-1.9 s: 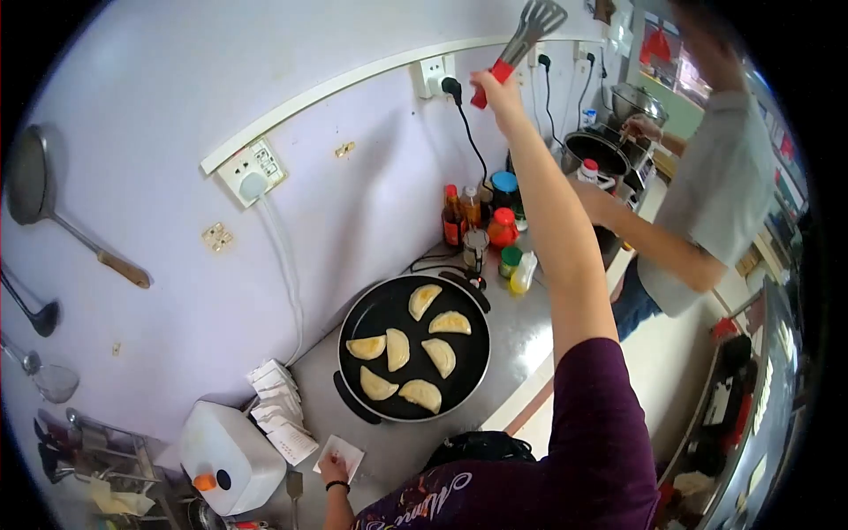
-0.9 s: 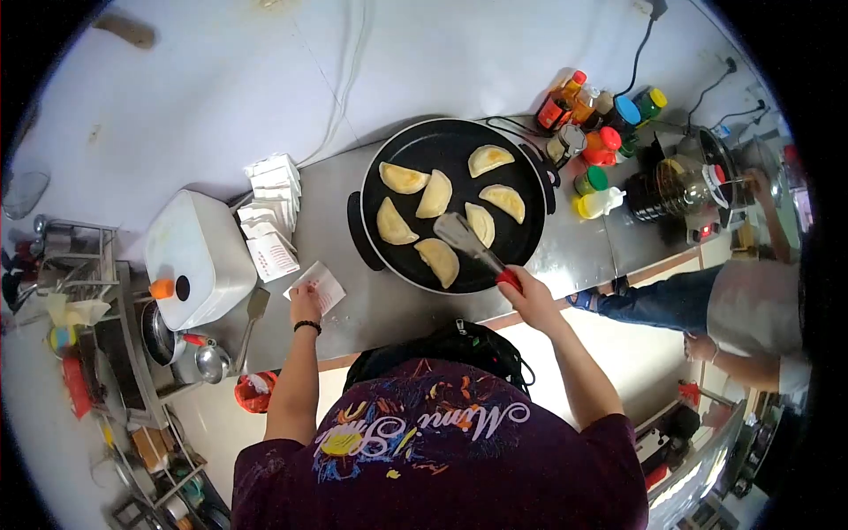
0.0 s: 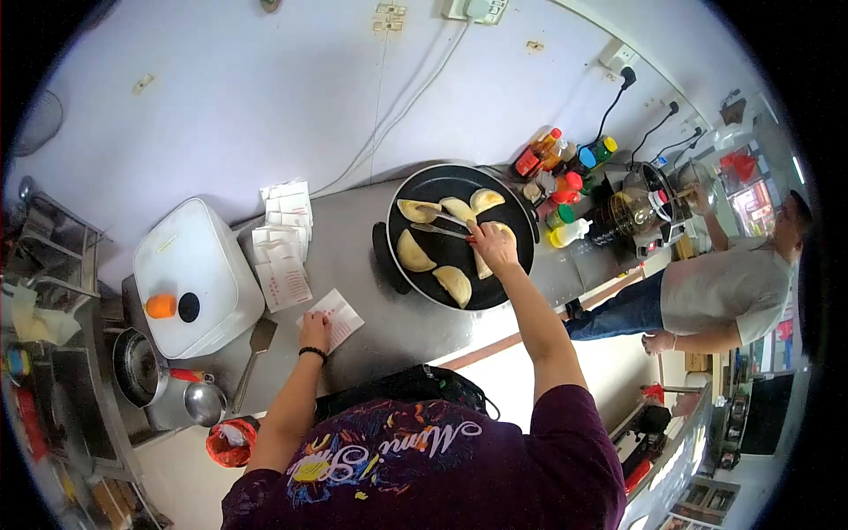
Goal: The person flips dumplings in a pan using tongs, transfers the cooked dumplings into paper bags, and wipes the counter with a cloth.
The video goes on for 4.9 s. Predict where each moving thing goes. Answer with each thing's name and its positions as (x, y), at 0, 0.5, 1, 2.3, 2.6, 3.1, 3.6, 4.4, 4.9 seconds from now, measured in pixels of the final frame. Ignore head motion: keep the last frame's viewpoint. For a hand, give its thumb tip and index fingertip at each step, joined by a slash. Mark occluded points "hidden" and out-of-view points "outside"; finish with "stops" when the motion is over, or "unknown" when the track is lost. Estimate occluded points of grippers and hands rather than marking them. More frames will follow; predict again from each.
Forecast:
red-handled metal tongs: (448, 225) (466, 209) (425, 246) (517, 228) (527, 246) (513, 208) (486, 199) (476, 239) (446, 208)
half-moon dumpling: (417, 211) (423, 199) (384, 247) hidden hidden hidden hidden hidden hidden
half-moon dumpling: (486, 200) (486, 200) (486, 200) (486, 200) (486, 200) (470, 185) (441, 187) (427, 207) (417, 190)
white paper bag: (333, 318) (331, 319) (328, 316) (290, 281) (285, 274) stops
left hand: (327, 323)/(323, 321) (326, 323)/(323, 320) (322, 327)/(320, 321) (284, 295)/(281, 295) (291, 283)/(274, 280) (342, 327)/(332, 312) (342, 321)/(334, 309) (333, 321)/(327, 318) (325, 322)/(324, 314)
right hand: (475, 243)/(471, 222) (479, 209)/(481, 227) (461, 260)/(453, 254) (530, 259)/(537, 256) (537, 267)/(529, 278) (525, 215)/(517, 233) (500, 205)/(496, 218) (491, 253)/(493, 269) (464, 221)/(462, 231)

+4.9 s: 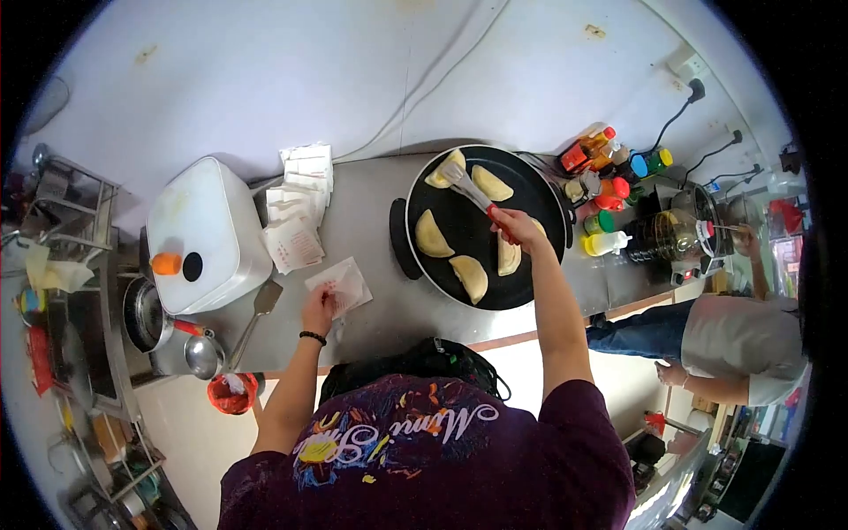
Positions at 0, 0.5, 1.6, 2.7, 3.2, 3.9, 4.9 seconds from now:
red-handled metal tongs: (474, 193) (423, 269) (351, 295) (459, 278) (502, 256) (467, 210) (381, 310)
half-moon dumpling: (445, 170) (372, 281) hidden hidden hidden hidden hidden
half-moon dumpling: (431, 236) (431, 236) (431, 236) (431, 236) (431, 236) (421, 202) hidden
white paper bag: (341, 286) (336, 290) (320, 299) (351, 169) stops
left hand: (329, 295)/(330, 286) (330, 297)/(329, 293) (318, 300)/(319, 293) (350, 211)/(346, 207) (342, 296)/(341, 281) (336, 295)/(331, 285) (351, 309)/(354, 302)
right hand: (491, 211)/(489, 221) (453, 262)/(452, 256) (361, 294)/(378, 294) (483, 307)/(492, 282) (525, 265)/(517, 286) (500, 232)/(492, 231) (389, 325)/(395, 318)

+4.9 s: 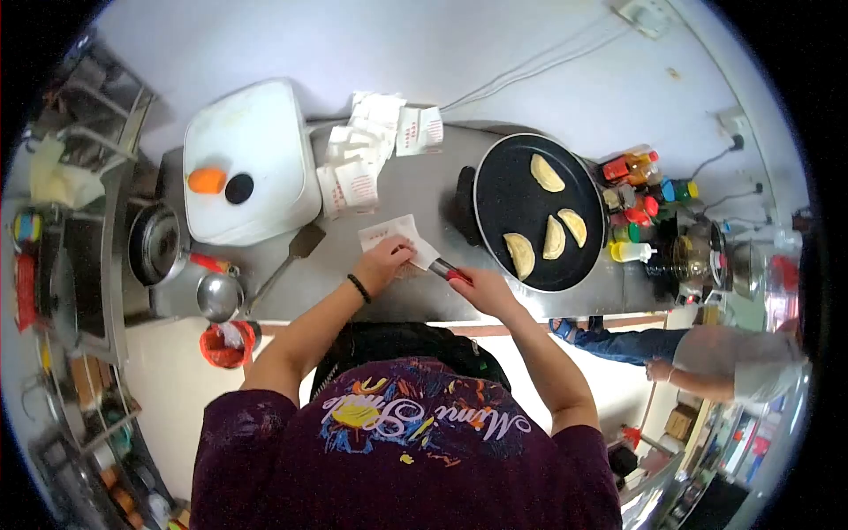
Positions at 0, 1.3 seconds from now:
red-handled metal tongs: (444, 269) (586, 194)
white paper bag: (413, 252) (417, 145)
left hand: (408, 264)/(412, 258) (397, 246)/(396, 236)
right hand: (452, 284)/(454, 279) (600, 203)/(593, 223)

